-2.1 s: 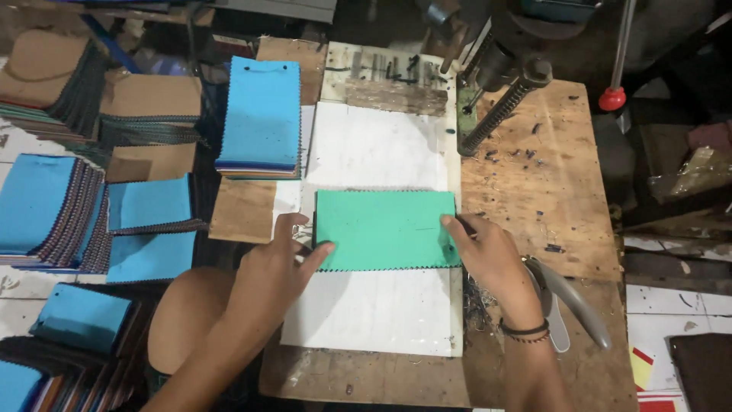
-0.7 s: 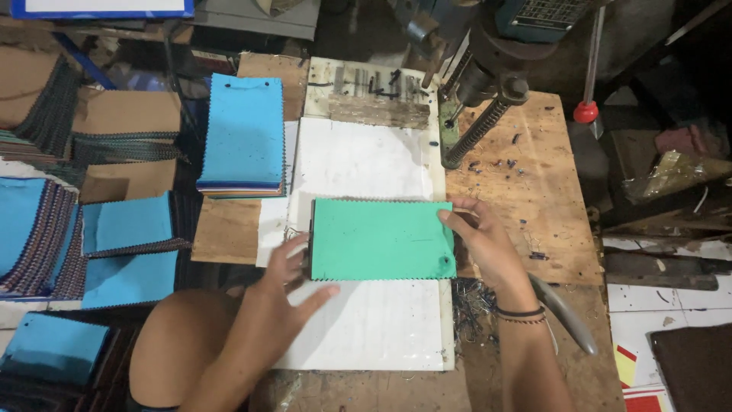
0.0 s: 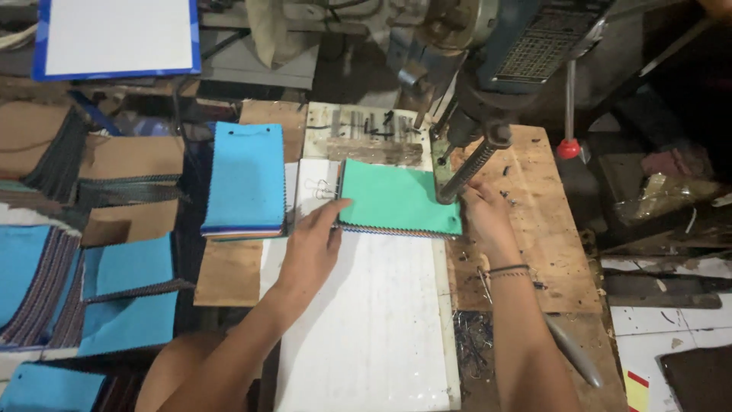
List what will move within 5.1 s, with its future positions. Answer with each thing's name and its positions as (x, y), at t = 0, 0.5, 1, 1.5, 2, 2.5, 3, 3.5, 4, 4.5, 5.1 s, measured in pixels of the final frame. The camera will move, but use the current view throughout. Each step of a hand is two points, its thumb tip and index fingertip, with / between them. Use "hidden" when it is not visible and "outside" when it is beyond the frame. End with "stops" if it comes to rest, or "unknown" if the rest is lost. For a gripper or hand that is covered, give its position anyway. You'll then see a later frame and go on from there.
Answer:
green-topped fabric swatch stack with binder clip: (399, 199) (388, 185) (391, 184) (388, 184) stops
left hand: (339, 231)/(349, 200) (333, 222)/(340, 190) (340, 227)/(343, 191) (338, 224)/(342, 194) (350, 222)/(347, 191) (338, 218)/(345, 185) (334, 220)/(316, 183) (359, 164)/(319, 156) (360, 158)/(316, 153) (351, 159)/(313, 154) (348, 153)/(320, 151)
right hand: (463, 186)/(463, 180) (451, 165)/(455, 160) (461, 175)/(464, 167) (438, 225)/(459, 203) (436, 225)/(458, 204) (431, 226)/(452, 207) stops

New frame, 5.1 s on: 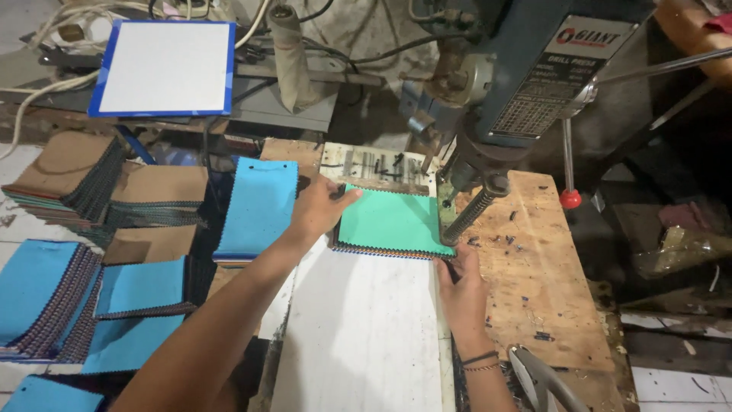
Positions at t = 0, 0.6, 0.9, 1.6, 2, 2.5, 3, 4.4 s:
drill press feed handle with red knobs: (568, 142) (568, 142) (568, 142) (597, 106) (591, 127) (623, 57) hidden (641, 108)
left hand: (359, 191)/(333, 188) (376, 260)/(372, 211) (374, 261)/(369, 208) stops
right hand: (435, 263)/(454, 248) (437, 264)/(456, 249) (439, 263)/(458, 248) (728, 22)/outside (604, 122)/(590, 117) outside/(673, 24) unknown

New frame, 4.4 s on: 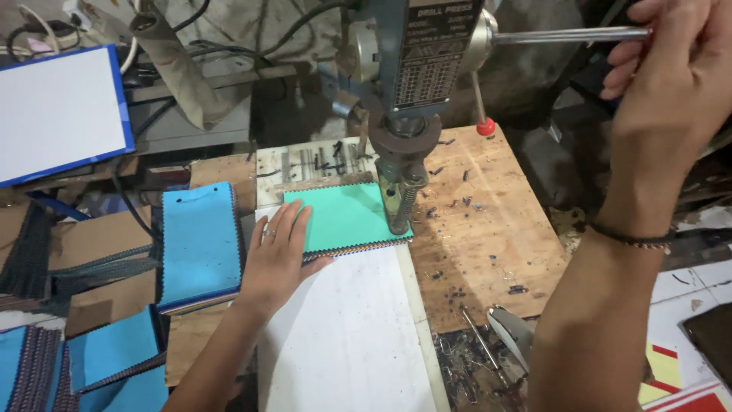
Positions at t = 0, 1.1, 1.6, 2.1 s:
drill press feed handle with red knobs: (549, 37) (523, 42) (537, 46) (536, 48)
right hand: outside/(646, 18) (532, 36)/(590, 111) (545, 50)/(593, 86) (539, 53)/(574, 92)

